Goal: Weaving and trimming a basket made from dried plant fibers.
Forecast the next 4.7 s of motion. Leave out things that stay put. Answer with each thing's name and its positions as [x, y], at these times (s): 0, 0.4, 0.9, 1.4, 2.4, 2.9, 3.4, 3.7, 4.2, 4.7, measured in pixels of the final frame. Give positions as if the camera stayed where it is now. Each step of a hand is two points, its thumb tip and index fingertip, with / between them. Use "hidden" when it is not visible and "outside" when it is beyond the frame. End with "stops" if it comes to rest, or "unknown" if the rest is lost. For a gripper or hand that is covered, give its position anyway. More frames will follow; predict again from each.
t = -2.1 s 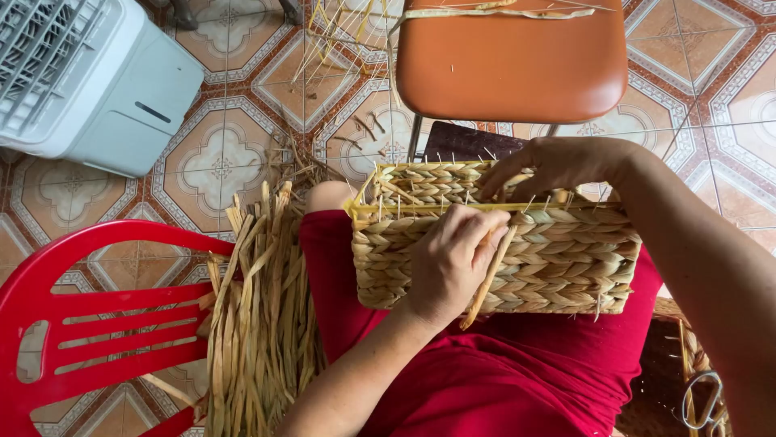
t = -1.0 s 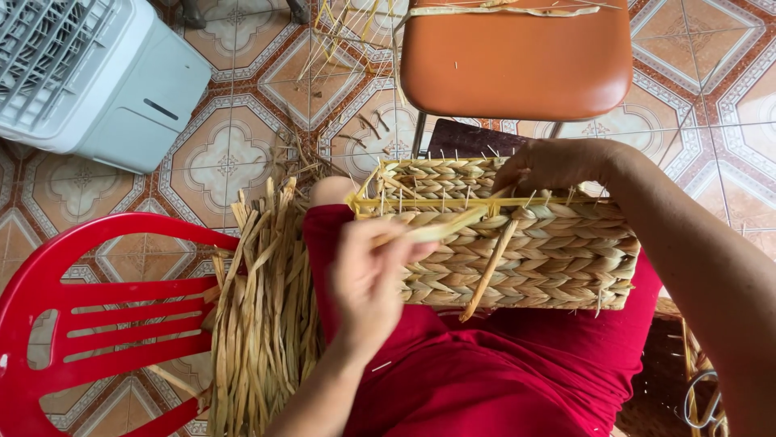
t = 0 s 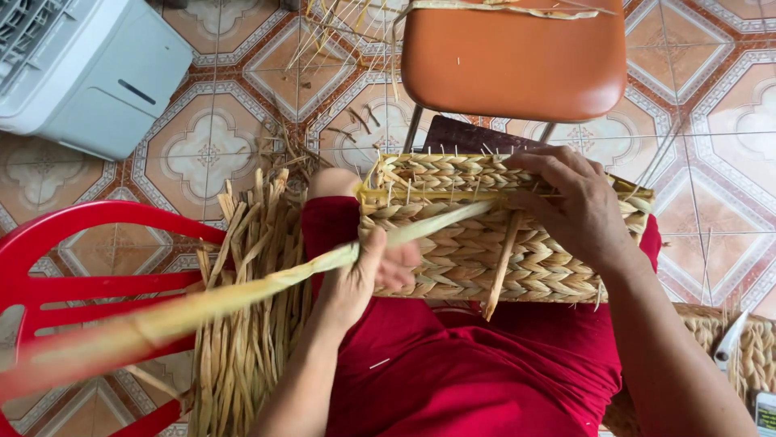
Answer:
rectangular woven basket with yellow rim: [503, 231] [503, 224] [507, 221] [515, 217] [507, 208] [520, 221] stops
short tan fiber strand: [502, 267] [492, 222] [480, 173] [471, 187] hidden hidden hidden hidden hidden hidden
long tan fiber strand: hidden hidden hidden hidden hidden [276, 212] [366, 263] [394, 256] [335, 245] [344, 229]
left hand: [372, 237]/[406, 249] [492, 232]/[482, 220] [479, 195]/[463, 181] [468, 202]/[464, 177] [232, 256]/[225, 252] [228, 252]/[241, 243] [288, 303]/[290, 286] [380, 279]/[379, 237] [464, 203]/[462, 194] [488, 192]/[478, 184]
right hand: [516, 196]/[513, 160] [563, 172]/[556, 161] [498, 183]/[502, 176] [494, 189]/[492, 179] [617, 216]/[595, 217] [510, 261]/[501, 250] [465, 227]/[455, 223] [438, 265]/[444, 263] [514, 180]/[522, 159] [510, 210]/[523, 205]

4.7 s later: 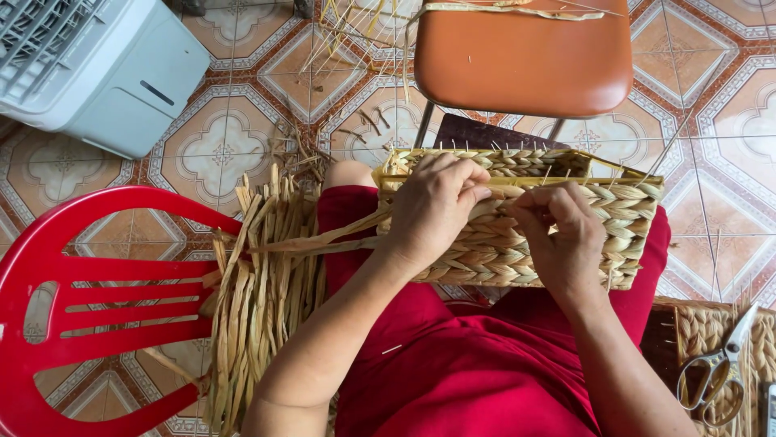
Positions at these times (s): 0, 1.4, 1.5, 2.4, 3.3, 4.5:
long pale greenish fiber strand: [349, 245] [398, 152] [399, 176] [412, 198] [370, 275] hidden
long tan fiber strand: [352, 227] [470, 167] [410, 273] [434, 288] [366, 218] [357, 285]
left hand: [490, 192]/[480, 184] [467, 192]/[454, 198] [466, 180]/[462, 189] [408, 201]/[394, 197] [392, 185]/[402, 195] [431, 227]/[437, 203]
right hand: [511, 208]/[524, 204] [484, 182]/[496, 172] [488, 184]/[499, 172] [474, 181]/[483, 178] [452, 198]/[460, 180] [450, 188]/[442, 181]

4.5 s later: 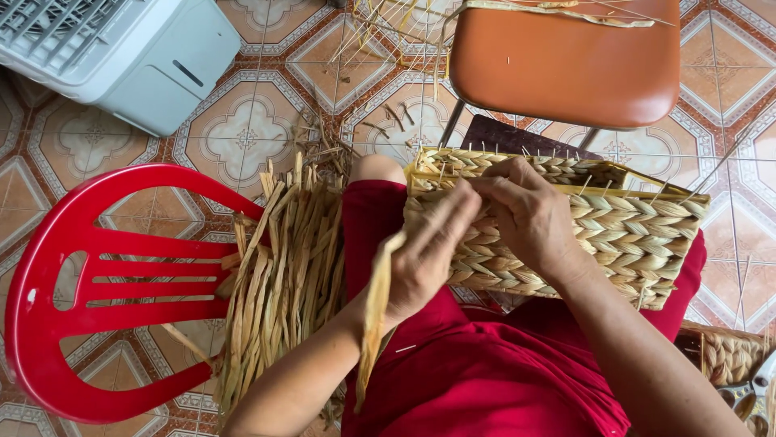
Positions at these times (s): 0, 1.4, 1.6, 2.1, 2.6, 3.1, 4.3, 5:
long pale greenish fiber strand: hidden [409, 267] [458, 261] [442, 273] [445, 262] [328, 189] [441, 203] hidden
long tan fiber strand: [382, 279] hidden hidden hidden hidden [424, 231] [408, 158] [349, 201]
left hand: [465, 229]/[476, 205] [428, 187]/[438, 170] [431, 204]/[441, 174] [435, 172]/[456, 169] [462, 204]/[461, 200] [401, 197]/[396, 202] [429, 203]/[420, 192] [436, 207]/[444, 192]
right hand: [483, 191]/[475, 183] [472, 188]/[478, 177] [475, 187]/[480, 178] [475, 187]/[482, 177] [478, 185]/[483, 178] [464, 190]/[473, 184] [467, 188]/[470, 178] [453, 185]/[453, 177]

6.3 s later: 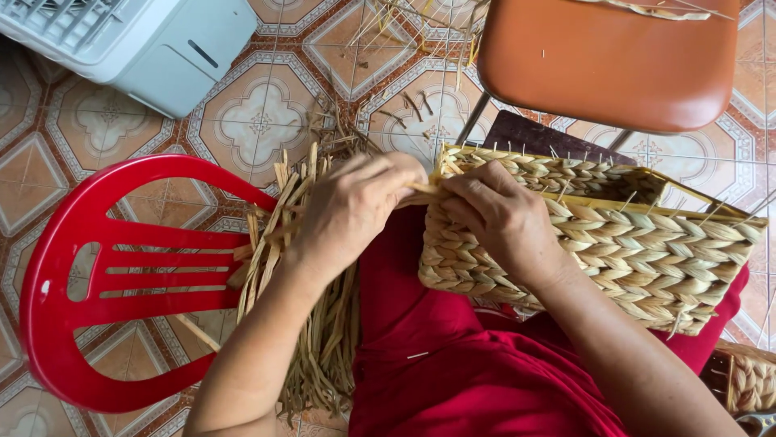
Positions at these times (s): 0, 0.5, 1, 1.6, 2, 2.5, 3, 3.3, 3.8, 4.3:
rectangular woven basket with yellow rim: [588, 237] [591, 234] [576, 230] [575, 232] [570, 231] [570, 231] [573, 229] [579, 227] [574, 227] [562, 247]
long pale greenish fiber strand: [424, 188] [345, 185] [349, 224] [412, 278] [389, 227] [421, 196] [435, 182] [428, 177] [357, 194] [380, 178]
long tan fiber strand: [412, 200] [330, 239] [394, 254] stops
left hand: [411, 186]/[418, 174] [427, 217]/[419, 200] [417, 186]/[415, 174] [442, 206]/[435, 185] [439, 199]/[431, 189] [435, 194]/[427, 184] [424, 191]/[427, 182] [417, 178]/[422, 176] [277, 177]/[279, 181] [302, 194]/[328, 193]
right hand: [446, 205]/[450, 177] [456, 185]/[461, 169] [448, 213]/[448, 187] [453, 178]/[445, 176] [457, 176]/[439, 174] [464, 173]/[450, 174] [465, 173]/[457, 167] [453, 172]/[445, 168] [582, 78]/[568, 80] [719, 294]/[713, 266]

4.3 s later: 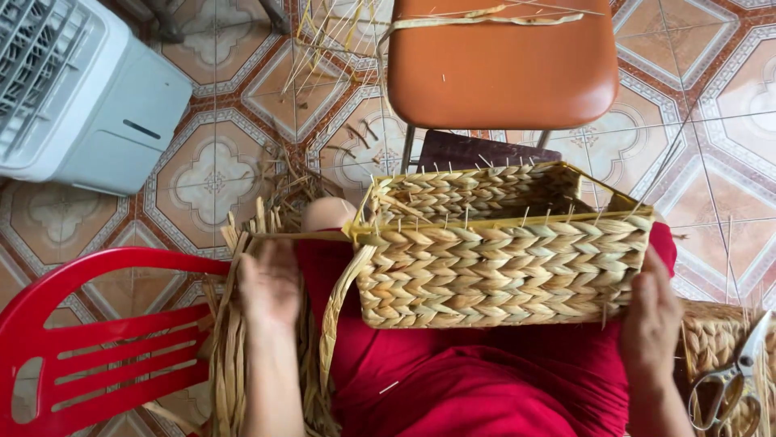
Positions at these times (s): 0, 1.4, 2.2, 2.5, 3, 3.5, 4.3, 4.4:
rectangular woven basket with yellow rim: [503, 249] [487, 253] stops
metal scissors: [742, 368] [721, 375] [715, 367] [715, 366] [724, 373] [709, 286] [652, 241] [650, 239]
thin pale stick: hidden hidden [650, 188] [621, 167] [618, 176] [621, 185] [615, 173] hidden
left hand: [242, 251]/[272, 241] [311, 223]/[304, 225] [631, 219]/[621, 215] [621, 194]/[611, 191] [605, 189]/[600, 186] [628, 217]/[616, 202] [618, 205]/[603, 205] [601, 186]/[595, 171]
right hand: [647, 270]/[641, 241] [696, 411]/[727, 407] [690, 397]/[734, 384] [689, 396]/[732, 386] [710, 413]/[745, 387] [704, 345]/[718, 284] [670, 281]/[649, 237] [673, 286]/[653, 237]

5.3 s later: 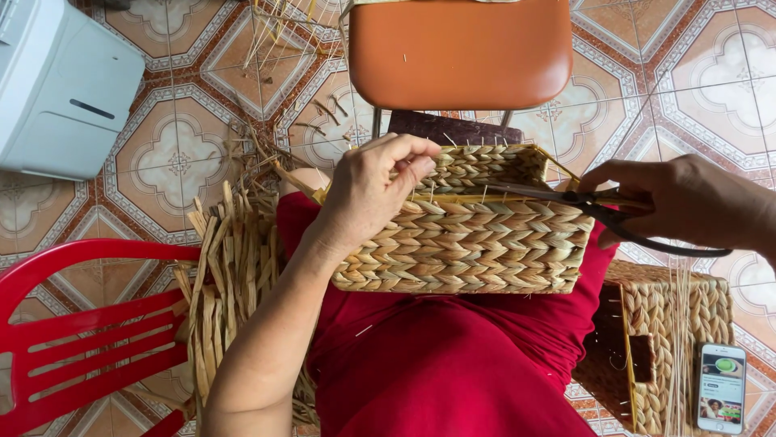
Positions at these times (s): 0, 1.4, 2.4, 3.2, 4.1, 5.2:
metal scissors: [576, 199] [492, 195] [696, 173] [661, 318] stops
left hand: [432, 163]/[434, 153] [291, 184]/[297, 174] [289, 204]/[289, 193] [345, 227]/[333, 207] [357, 221]/[349, 194] [505, 217]/[485, 182]
right hand: [604, 242]/[587, 195] [497, 245]/[492, 181] [644, 209]/[685, 187] [627, 286]/[666, 259] [400, 251]/[413, 193] [511, 224]/[536, 184]

